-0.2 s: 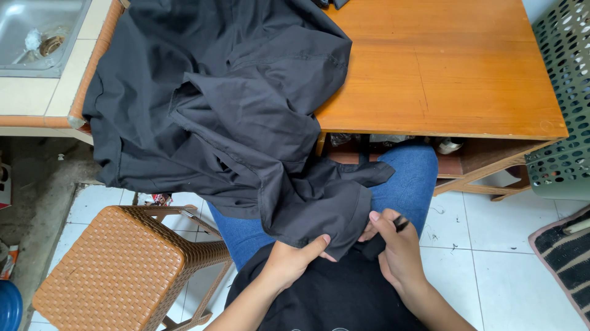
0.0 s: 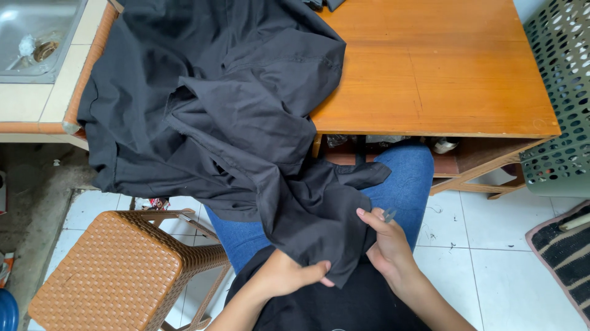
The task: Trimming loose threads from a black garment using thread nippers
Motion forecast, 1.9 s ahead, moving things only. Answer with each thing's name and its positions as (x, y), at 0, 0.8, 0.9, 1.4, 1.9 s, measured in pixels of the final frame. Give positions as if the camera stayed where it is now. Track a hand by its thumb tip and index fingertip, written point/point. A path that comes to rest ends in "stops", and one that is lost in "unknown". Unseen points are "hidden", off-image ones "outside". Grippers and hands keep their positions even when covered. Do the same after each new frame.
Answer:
black garment: (272, 161) (270, 174) (280, 176) (340, 182) (316, 170)
thread nippers: (388, 217) (411, 195) (445, 198) (580, 222) hidden
left hand: (328, 262)/(328, 253) (257, 291)/(254, 298) (254, 286)/(259, 274) (291, 211)/(293, 193) (295, 218)/(312, 210)
right hand: (360, 210)/(386, 225) (388, 186)/(406, 201) (417, 189)/(433, 204) (538, 207)/(548, 225) (341, 218)/(359, 219)

